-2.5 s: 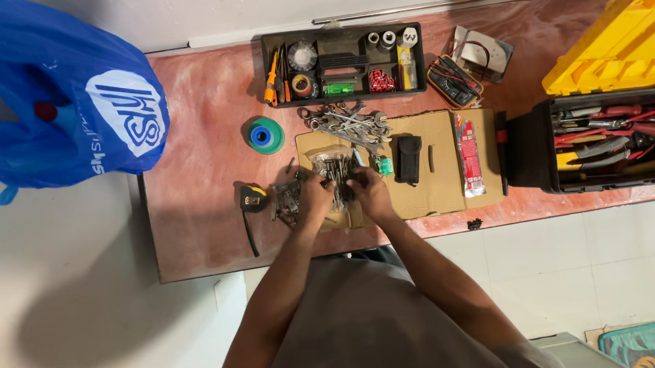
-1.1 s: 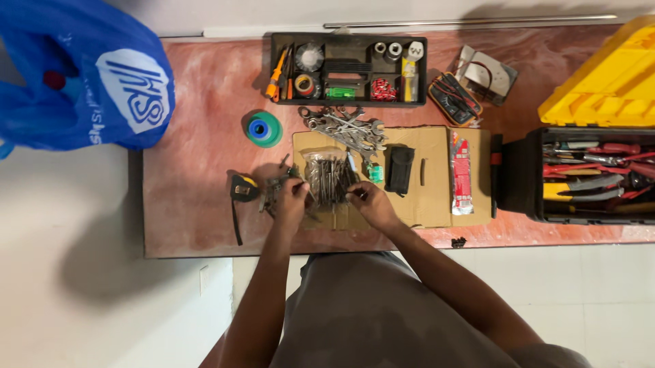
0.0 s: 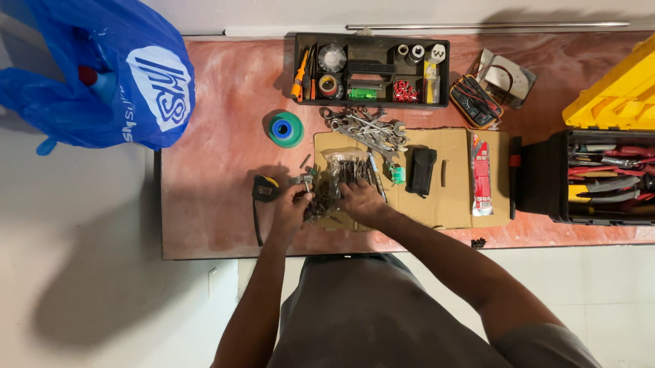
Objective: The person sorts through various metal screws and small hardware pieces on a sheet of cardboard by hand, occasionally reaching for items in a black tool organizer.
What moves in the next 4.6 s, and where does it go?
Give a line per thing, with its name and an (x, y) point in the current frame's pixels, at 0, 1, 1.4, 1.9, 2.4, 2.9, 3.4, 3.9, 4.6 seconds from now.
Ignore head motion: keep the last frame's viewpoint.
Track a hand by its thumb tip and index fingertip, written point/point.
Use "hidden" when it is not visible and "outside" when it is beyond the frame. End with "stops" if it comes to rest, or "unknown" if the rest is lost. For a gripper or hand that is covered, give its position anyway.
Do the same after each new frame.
silver drill bit: (308, 187) (340, 175) (358, 181) (358, 174) (367, 171) (418, 83) (411, 69) hidden hidden
silver drill bit: hidden (359, 181) (364, 184) (361, 178) (369, 173) (421, 84) (412, 70) hidden hidden
left hand: (310, 196)/(310, 189) (342, 181)/(342, 175) (358, 186)/(362, 177) (361, 179)/(360, 173) (362, 171)/(361, 166) (357, 182)/(351, 169) (340, 203)/(336, 195) (342, 202)/(337, 195) (343, 198)/(338, 194)
right hand: (348, 206)/(343, 206) (374, 169)/(369, 166) (373, 172)/(368, 169) (369, 177)/(366, 170) (372, 184)/(370, 180) (425, 96)/(428, 86) (426, 67)/(424, 65) (421, 68)/(423, 65) (426, 93)/(425, 92)

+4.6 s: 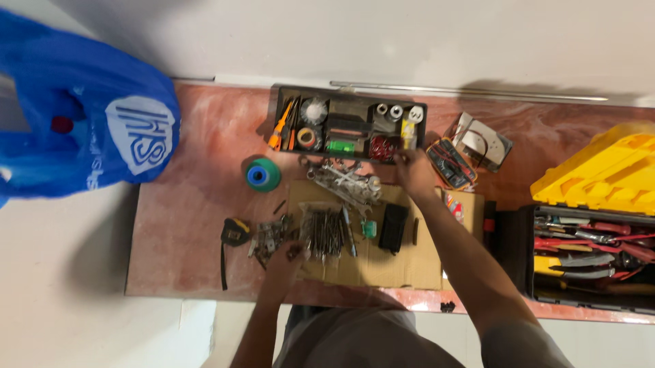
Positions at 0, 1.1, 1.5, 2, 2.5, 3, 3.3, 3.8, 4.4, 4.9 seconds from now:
dark drill bit: hidden hidden hidden (312, 218) (337, 228) (384, 144) (389, 127) (381, 127) hidden hidden
left hand: (308, 252)/(305, 246) (312, 222)/(305, 222) (312, 221)/(306, 219) (313, 219)/(308, 217) (333, 217)/(332, 215) (328, 218)/(325, 208) (300, 242)/(299, 235) (311, 239)/(310, 232) (293, 255)/(291, 251) (303, 250)/(302, 245)
right hand: (397, 155)/(397, 153) (347, 265)/(350, 259) (346, 265)/(349, 259) (343, 267)/(346, 262) (343, 246)/(346, 242) (389, 160)/(394, 157) (400, 138)/(407, 133) (388, 134)/(390, 128) (366, 121)/(361, 119) (361, 158)/(361, 152)

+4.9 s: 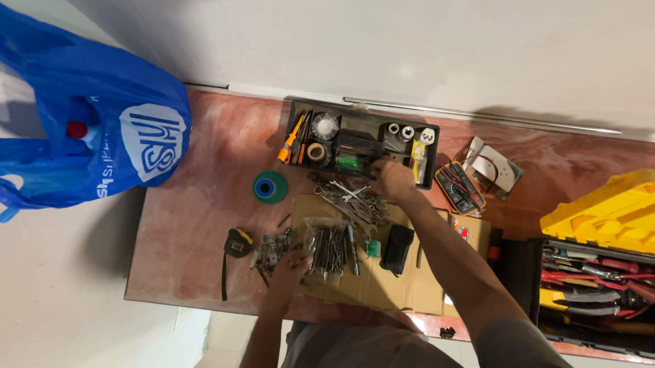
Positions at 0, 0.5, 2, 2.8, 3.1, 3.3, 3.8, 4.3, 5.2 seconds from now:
thin metal drill bit: hidden hidden (336, 247) (394, 155) (394, 143) (394, 144) hidden hidden hidden
left hand: (310, 261)/(308, 256) (310, 262)/(307, 257) (329, 238)/(330, 235) (308, 253)/(307, 248) (296, 266)/(294, 260) (298, 267)/(295, 261) (301, 262)/(298, 256) (314, 263)/(306, 256) (310, 266)/(301, 262)
right hand: (372, 174)/(373, 168) (373, 177)/(368, 175) (337, 260)/(339, 256) (405, 164)/(404, 161) (404, 154)/(402, 149) (402, 148)/(402, 147) (382, 194)/(383, 189) (345, 281)/(347, 274) (343, 288)/(347, 280)

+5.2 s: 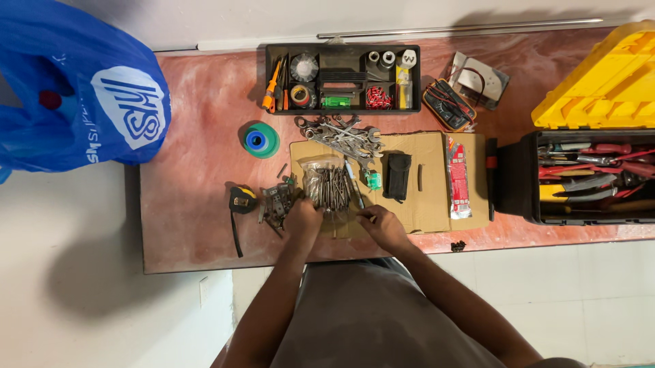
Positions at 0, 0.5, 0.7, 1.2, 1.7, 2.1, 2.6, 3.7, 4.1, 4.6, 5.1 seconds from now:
short metal drill bit: hidden hidden (308, 198) (343, 197) (394, 134) (382, 79) hidden hidden hidden hidden hidden
left hand: (322, 210)/(313, 208) (322, 204)/(316, 202) (306, 199)/(301, 196) (340, 193)/(336, 184) (315, 205)/(310, 200) (312, 234)/(305, 229) (313, 220)/(309, 218) (320, 200)/(316, 200) (319, 204)/(319, 202) (323, 205)/(324, 204) (319, 199)/(320, 195)
right hand: (359, 220)/(361, 214) (362, 218)/(363, 212) (362, 213)/(364, 208) (348, 209)/(347, 207) (399, 147)/(400, 140) (392, 84)/(391, 83) (375, 96)/(378, 93) (347, 207)/(348, 200) (330, 199)/(335, 194) (327, 201)/(325, 197) (321, 211)/(323, 208)

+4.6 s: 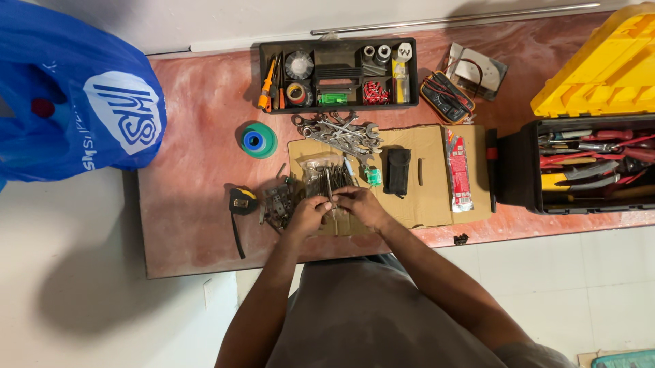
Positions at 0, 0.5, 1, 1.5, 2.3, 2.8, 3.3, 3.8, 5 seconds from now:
shiny metal drill bit: hidden hidden hidden hidden hidden (312, 192) (340, 200) (364, 164) (388, 68)
left hand: (331, 204)/(332, 203) (327, 198)/(328, 194) (312, 197)/(315, 192) (321, 197)/(319, 194) (311, 200)/(305, 195) (319, 193)/(315, 190) (339, 196)/(337, 192) (354, 165)/(354, 164) (309, 202)/(299, 195)
right hand: (336, 200)/(334, 196) (331, 210)/(332, 207) (343, 196)/(348, 192) (345, 196)/(349, 194) (328, 212)/(329, 177) (368, 208)/(373, 176) (343, 219)/(340, 184) (377, 173)/(375, 168) (393, 69)/(398, 62)

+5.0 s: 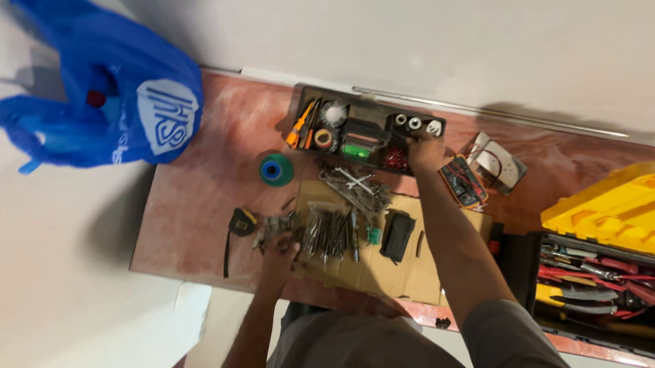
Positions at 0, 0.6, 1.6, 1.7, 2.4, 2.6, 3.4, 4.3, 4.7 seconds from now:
brownish metal drill bit: hidden hidden hidden hidden hidden hidden (314, 238) (405, 132) hidden
left hand: (297, 244)/(289, 235) (286, 230)/(285, 227) (294, 251)/(296, 237) (291, 247)/(294, 235) (296, 233)/(287, 232) (294, 231)/(289, 232) (300, 233)/(303, 228) (306, 252)/(304, 244) (299, 252)/(297, 248)
right hand: (407, 140)/(414, 134) (380, 240)/(386, 233) (330, 265)/(335, 253) (332, 267)/(336, 255) (351, 270)/(352, 260) (349, 267)/(351, 259) (320, 253)/(321, 248) (409, 147)/(410, 143) (393, 136)/(394, 131)

